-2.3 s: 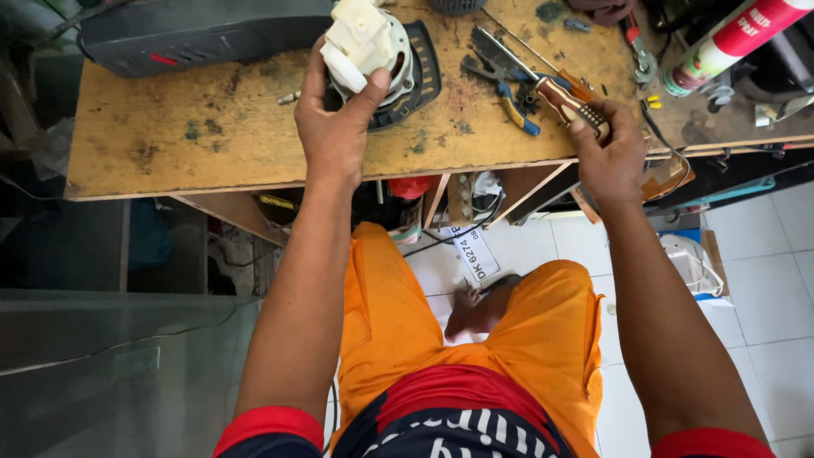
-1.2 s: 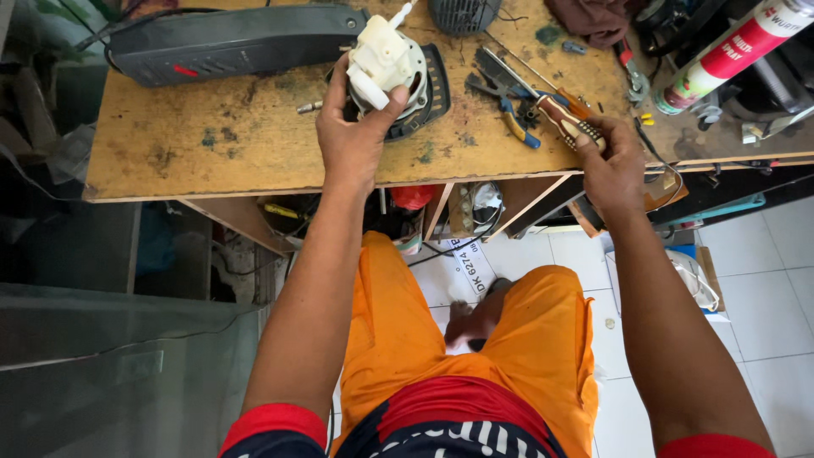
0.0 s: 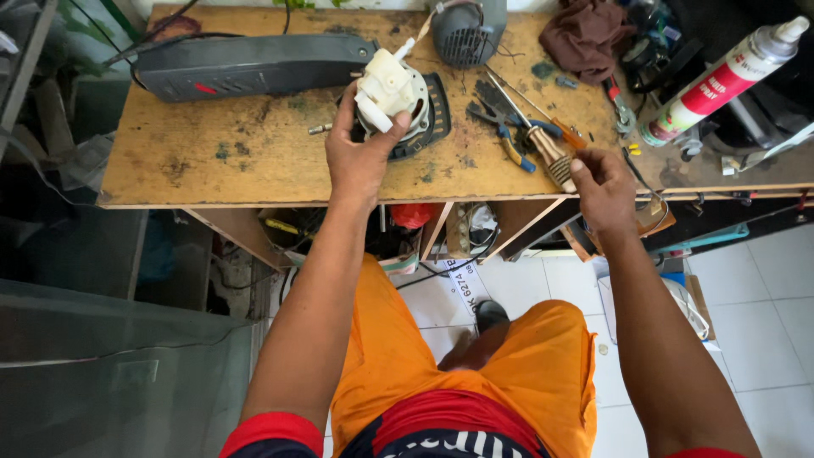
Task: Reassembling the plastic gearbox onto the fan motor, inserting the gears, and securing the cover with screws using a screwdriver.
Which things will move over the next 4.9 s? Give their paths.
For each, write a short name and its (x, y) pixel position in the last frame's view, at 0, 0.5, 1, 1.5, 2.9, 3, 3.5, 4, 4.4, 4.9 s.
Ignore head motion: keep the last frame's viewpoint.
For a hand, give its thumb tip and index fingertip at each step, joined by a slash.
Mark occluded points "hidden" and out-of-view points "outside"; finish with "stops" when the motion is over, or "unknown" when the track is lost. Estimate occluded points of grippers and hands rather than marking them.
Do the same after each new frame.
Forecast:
small black capacitor: hidden hidden hidden hidden (497, 212) (498, 183) (465, 109) (450, 109) (444, 115) (430, 115)
left hand: (404, 124)/(360, 90) (404, 127)/(360, 91) (403, 126)/(359, 88) (395, 120)/(351, 85) (411, 130)/(364, 88) (408, 129)/(360, 87) (408, 124)/(359, 84) (406, 122)/(359, 81) (412, 119)/(366, 74) (411, 120)/(372, 72)
right hand: (577, 169)/(579, 162) (585, 166)/(583, 160) (506, 275)/(504, 275) (453, 294)/(446, 283) (501, 235)/(508, 207) (498, 208)/(508, 175) (467, 135)/(474, 103) (463, 122)/(464, 110) (462, 109)/(469, 84) (446, 130)/(442, 98)

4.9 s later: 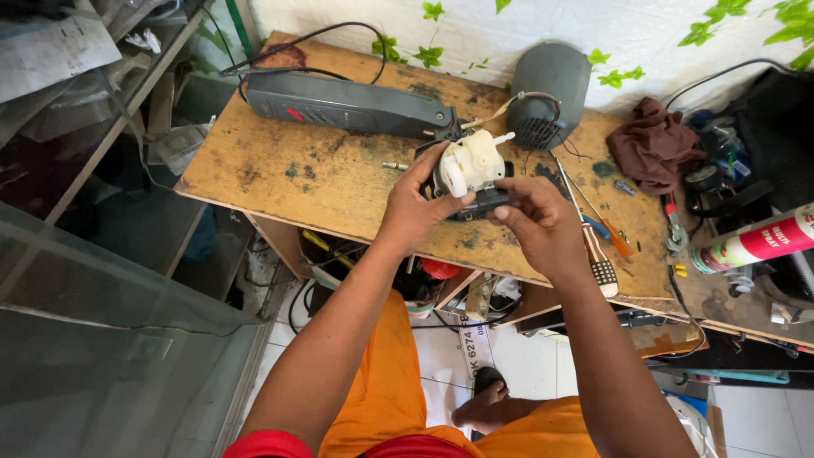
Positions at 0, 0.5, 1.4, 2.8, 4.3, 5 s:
fan motor with white plastic gearbox: (474, 170) (468, 174) (471, 176) (486, 142) (461, 149) (469, 151)
small black capacitor: (491, 198) (499, 195) (489, 196) (501, 136) (446, 155) (452, 153)
left hand: (473, 200)/(448, 147) (464, 203)/(443, 150) (486, 224)/(457, 144) (497, 152)/(453, 103) (447, 167)/(441, 149) (449, 163)/(447, 149)
right hand: (503, 216)/(507, 187) (506, 209)/(506, 187) (500, 202)/(497, 186) (506, 151)/(507, 138) (617, 231)/(624, 218) (629, 251)/(625, 243)

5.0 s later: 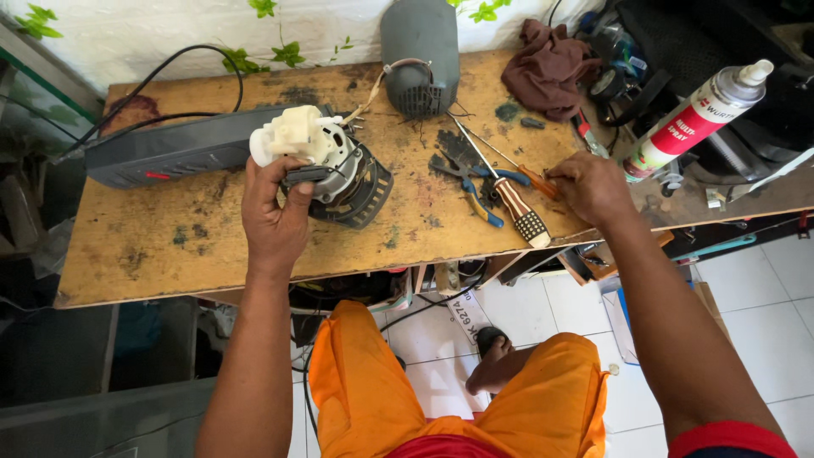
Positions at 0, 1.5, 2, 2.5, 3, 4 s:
fan motor with white plastic gearbox: (324, 165) (328, 163) (329, 165) (331, 168) (338, 174) (337, 182)
small black capacitor: (307, 174) (310, 176) (310, 177) (313, 180) (330, 188) (350, 195)
small metal screw: hidden hidden hidden (532, 145) (450, 160) hidden
left hand: (305, 187)/(302, 171) (305, 189)/(300, 171) (307, 191)/(301, 173) (311, 194)/(305, 175) (330, 200)/(327, 180) (342, 206)/(336, 187)
right hand: (555, 186)/(549, 180) (543, 168)/(539, 162) (520, 151)/(515, 144) (535, 153)/(536, 139) (458, 175)/(458, 157) (338, 174)/(330, 187)

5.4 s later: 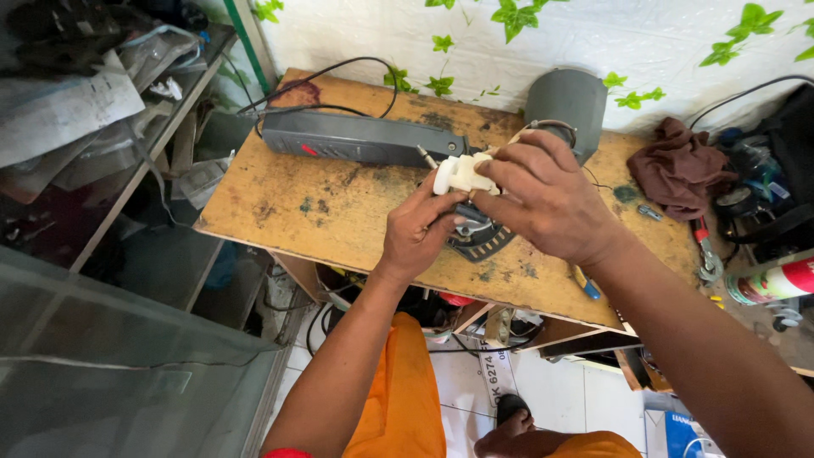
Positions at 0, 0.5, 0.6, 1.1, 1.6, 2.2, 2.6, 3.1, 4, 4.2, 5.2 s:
right hand: (483, 203)/(475, 203) (477, 201)/(474, 197) (476, 202)/(472, 198) (499, 203)/(480, 203) (493, 204)/(479, 195) (482, 202)/(462, 191) (485, 202)/(457, 196) (487, 206)/(463, 208) (496, 204)/(475, 209) (499, 208)/(473, 210) (498, 206)/(461, 205)

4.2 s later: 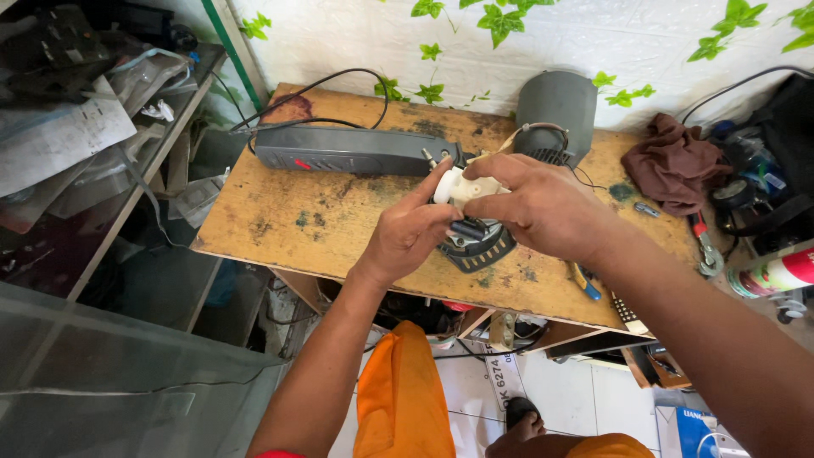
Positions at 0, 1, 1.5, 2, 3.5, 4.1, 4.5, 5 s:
fan motor with white plastic gearbox: (473, 216) (471, 216) (477, 217) (475, 214) (495, 213) (514, 224) stops
small black capacitor: (467, 229) (466, 221) (469, 222) (467, 219) (493, 215) (504, 224) (500, 221) (495, 220)
left hand: (454, 233)/(461, 222) (458, 229)/(463, 212) (460, 227)/(464, 210) (458, 227)/(460, 211) (480, 222)/(485, 207) (492, 226)/(499, 210) (489, 229)/(492, 210) (486, 229)/(487, 210)
right hand: (493, 214)/(466, 217) (492, 212)/(454, 212) (477, 209)/(468, 211) (475, 206)/(462, 209) (514, 192)/(496, 198) (530, 210)/(504, 210) (517, 205)/(499, 210) (506, 208)/(509, 214)

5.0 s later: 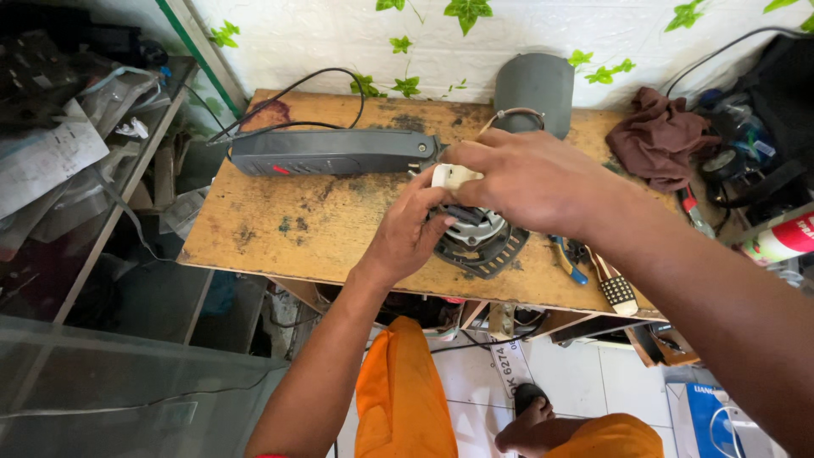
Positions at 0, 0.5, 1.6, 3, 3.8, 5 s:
small black capacitor: (463, 214) (454, 217) (434, 226) (444, 228) (443, 217) (450, 190)
left hand: (454, 224)/(454, 204) (445, 230)/(445, 212) (423, 233)/(427, 218) (434, 233)/(437, 220) (437, 228)/(426, 204) (460, 219)/(443, 170)
right hand: (471, 202)/(475, 207) (467, 205)/(453, 206) (448, 218)/(434, 211) (448, 226)/(436, 214) (449, 209)/(440, 199) (474, 182)/(459, 170)

